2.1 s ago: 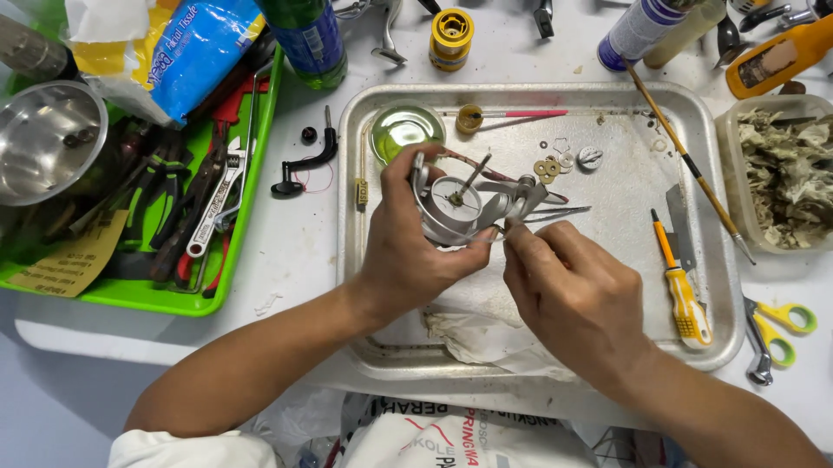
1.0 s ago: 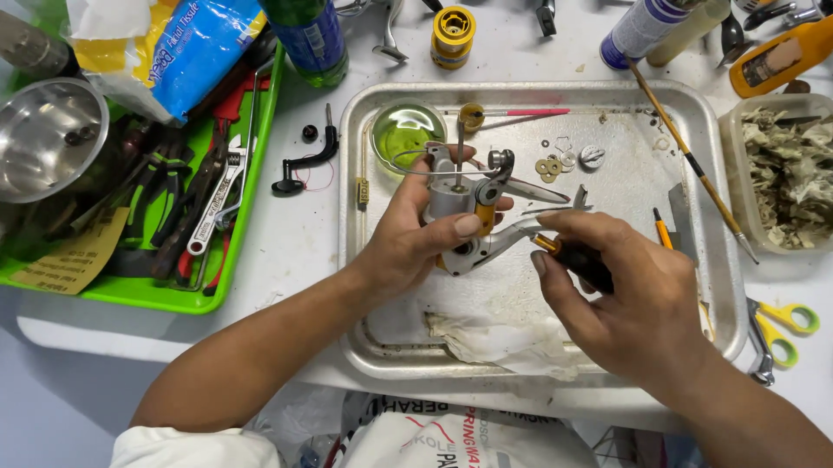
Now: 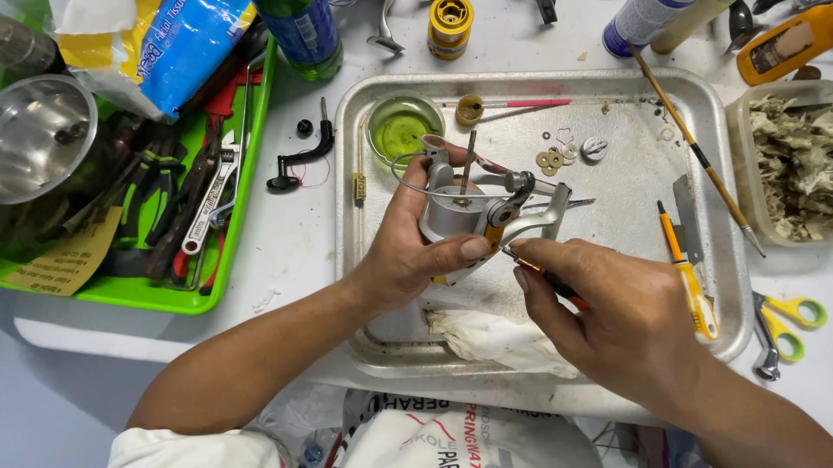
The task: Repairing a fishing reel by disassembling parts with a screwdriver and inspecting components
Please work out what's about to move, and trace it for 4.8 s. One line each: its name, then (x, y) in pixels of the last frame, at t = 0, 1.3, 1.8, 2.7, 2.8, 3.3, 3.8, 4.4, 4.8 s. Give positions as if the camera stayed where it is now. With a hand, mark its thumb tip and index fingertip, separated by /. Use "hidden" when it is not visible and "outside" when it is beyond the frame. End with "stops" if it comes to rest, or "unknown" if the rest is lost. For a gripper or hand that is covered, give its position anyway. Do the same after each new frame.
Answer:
silver and gold spinning fishing reel: (466, 218) (454, 217) (459, 206) (462, 208) (455, 202) (453, 214) (472, 224) stops
stubby black and orange screwdriver: (557, 283) hidden (545, 271) (548, 268) (534, 260) (549, 271) (562, 289) (561, 282) (561, 282)
left hand: (480, 246)/(467, 165) (490, 242)/(433, 148) (496, 231)/(451, 147) (496, 232)/(458, 154) (485, 211)/(441, 150) (495, 245)/(449, 154) (507, 251)/(480, 185) (480, 221)/(484, 188) (476, 222)/(487, 181)
right hand: (528, 276)/(525, 251) (513, 269)/(507, 260) (513, 263)/(503, 250) (512, 268)/(500, 249) (505, 254)/(499, 229) (508, 273)/(506, 261) (525, 297)/(510, 288) (532, 275)/(522, 254) (523, 276)/(515, 253)

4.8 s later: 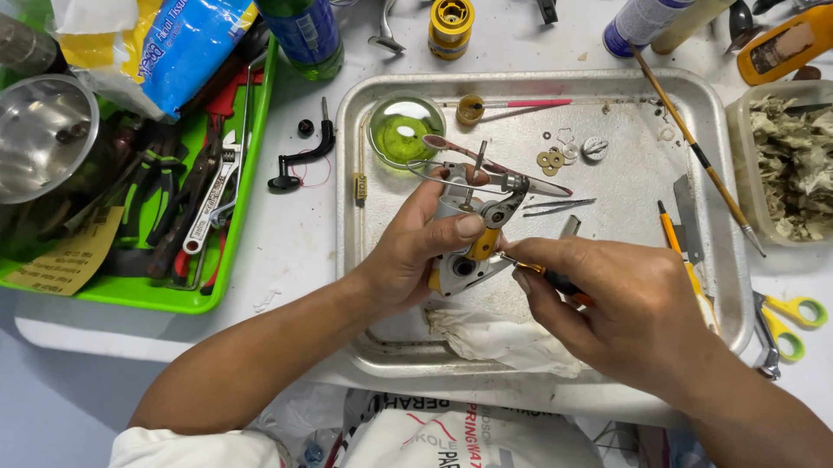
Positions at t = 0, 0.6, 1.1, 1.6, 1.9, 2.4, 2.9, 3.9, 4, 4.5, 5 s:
silver and gold spinning fishing reel: (469, 229) (458, 212) (450, 207) (450, 207) (450, 207) (456, 212) (454, 209) (465, 221) stops
stubby black and orange screwdriver: (562, 283) (550, 283) (541, 282) (542, 281) (542, 280) (542, 285) hidden hidden hidden hidden hidden
left hand: (478, 223)/(489, 182) (489, 229)/(442, 175) (480, 220)/(435, 170) (486, 223)/(433, 169) (480, 219)/(432, 170) (475, 216)/(442, 168) (480, 221)/(436, 169) (505, 245)/(458, 179) (507, 243)/(462, 176) (475, 220)/(462, 176) (479, 229)/(458, 175)
right hand: (525, 277)/(516, 254) (519, 267)/(511, 238) (512, 257)/(505, 234) (515, 258)/(508, 235) (512, 254)/(503, 233) (515, 258)/(505, 234) (514, 255)/(507, 231) (499, 251)/(540, 264) (501, 251)/(538, 263) (533, 267)/(526, 250) (529, 268)/(511, 244)

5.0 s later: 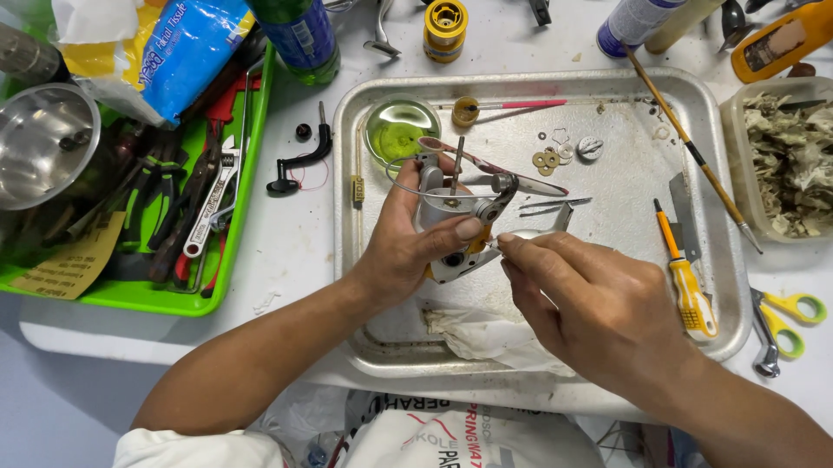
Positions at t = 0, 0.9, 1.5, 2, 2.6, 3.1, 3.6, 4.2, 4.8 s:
silver and gold spinning fishing reel: (458, 218) (441, 203) (444, 199) (471, 221) (459, 223) (468, 227) (474, 199) (489, 207) (486, 203)
stubby black and orange screwdriver: hidden hidden hidden hidden (571, 240) (568, 226) (568, 234) (534, 213) (536, 211)
left hand: (473, 228)/(452, 175) (475, 211)/(419, 172) (482, 206)/(421, 170) (508, 253)/(461, 171) (463, 220)/(464, 181) (475, 228)/(467, 187) (447, 212)/(446, 164) (502, 249)/(453, 162) (498, 240)/(457, 169)
right hand: (523, 266)/(504, 242) (502, 238)/(491, 221) (499, 230)/(502, 209) (521, 258)/(542, 267) (519, 241)/(549, 229) (497, 254)/(553, 218) (497, 252)/(539, 189) (514, 222)/(499, 171) (513, 221)/(500, 164)

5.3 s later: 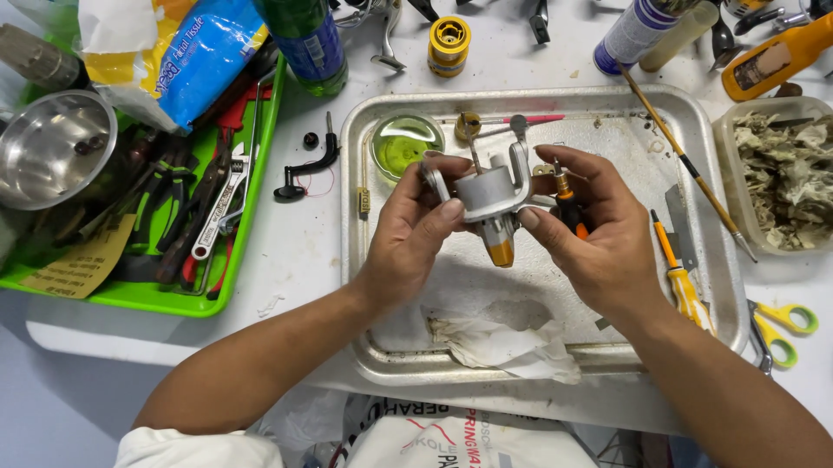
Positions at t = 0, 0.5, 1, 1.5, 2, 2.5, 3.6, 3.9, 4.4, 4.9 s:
silver and gold spinning fishing reel: (488, 199) (498, 207) (457, 178) (444, 192) (439, 194) (452, 212) (401, 162) (385, 149) (371, 143) (426, 159)
stubby black and orange screwdriver: (569, 211) (570, 220) (530, 235) (503, 245) (523, 257) (523, 257) (483, 254) (473, 251) (571, 235) (683, 245)
left hand: (456, 206)/(466, 171) (470, 231)/(484, 175) (418, 167)/(432, 126) (402, 155)/(425, 125) (401, 153)/(425, 124) (440, 184)/(447, 128) (363, 105)/(399, 93) (345, 95)/(384, 80) (311, 84)/(375, 84) (399, 142)/(410, 117)
right hand: (523, 217)/(541, 154) (525, 223)/(542, 163) (553, 196)/(557, 201) (498, 255)/(501, 235) (529, 232)/(520, 188) (532, 200)/(529, 188) (477, 267)/(491, 250) (461, 262)/(484, 251) (558, 238)/(570, 232) (668, 250)/(710, 256)

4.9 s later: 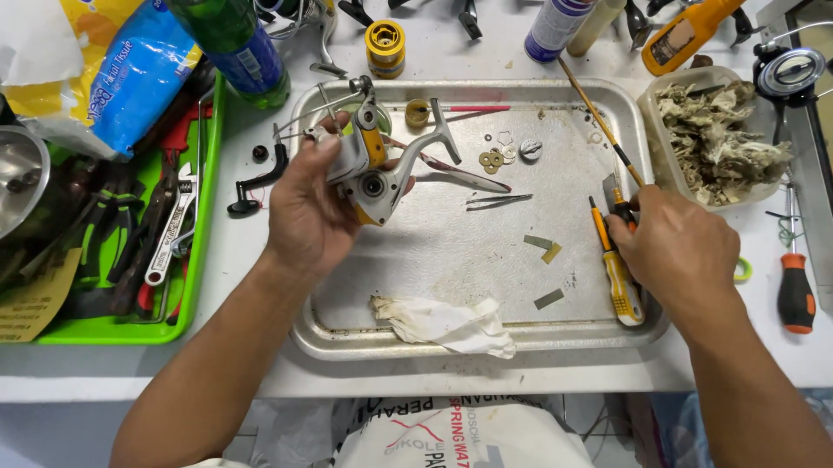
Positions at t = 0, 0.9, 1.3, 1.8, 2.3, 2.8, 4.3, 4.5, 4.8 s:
silver and gold spinning fishing reel: (368, 159) (375, 187) (373, 195) (407, 224) (404, 221) (383, 212) (376, 209) (378, 208) (385, 209)
stubby black and orange screwdriver: (625, 214) (605, 215) (587, 215) stops
long yellow screwdriver: (616, 266) (592, 225) (528, 206) (529, 205) (527, 198) (491, 245) (472, 271) (466, 270) (465, 269)
left hand: (336, 144)/(349, 120) (376, 194)/(353, 123) (374, 208)/(352, 126) (408, 249)/(390, 152) (379, 237)/(416, 143) (350, 186)/(398, 138) (357, 214)/(379, 147) (357, 217)/(380, 151) (367, 217)/(376, 161)
right hand: (612, 221)/(651, 222) (604, 251)/(600, 215) (531, 218)/(524, 201) (496, 225)/(498, 205) (499, 219)/(495, 205) (488, 260)/(484, 232) (481, 297)/(446, 254) (484, 296)/(453, 254) (487, 291)/(454, 254)

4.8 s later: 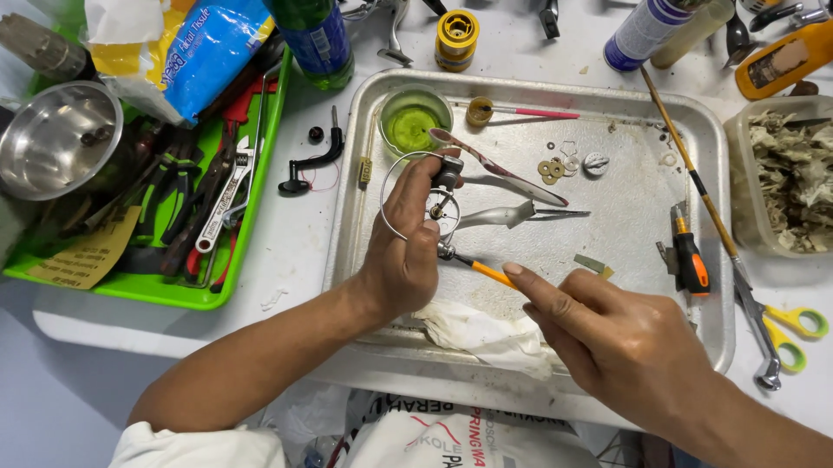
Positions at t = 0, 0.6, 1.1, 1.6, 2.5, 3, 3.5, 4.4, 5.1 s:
silver and gold spinning fishing reel: (445, 212) (444, 212) (441, 214) (438, 206) (446, 214) (446, 216) (447, 215) (448, 192) (445, 186)
long yellow screwdriver: (521, 286) (557, 289) (549, 255) (558, 233) (574, 218) (568, 218) (571, 217) (593, 234) (586, 238)
left hand: (427, 218)/(442, 160) (428, 210)/(454, 157) (423, 202)/(452, 160) (417, 186)/(441, 163) (429, 184)/(452, 189) (430, 186)/(452, 191) (433, 182)/(452, 189) (472, 212)/(441, 142) (474, 206)/(434, 135)
right hand: (541, 312)/(512, 269) (556, 310)/(524, 254) (553, 252)/(511, 230) (629, 185)/(578, 208) (679, 207)/(613, 192) (641, 208)/(612, 189) (610, 231)/(629, 180) (607, 249)/(609, 223) (601, 256)/(602, 233)

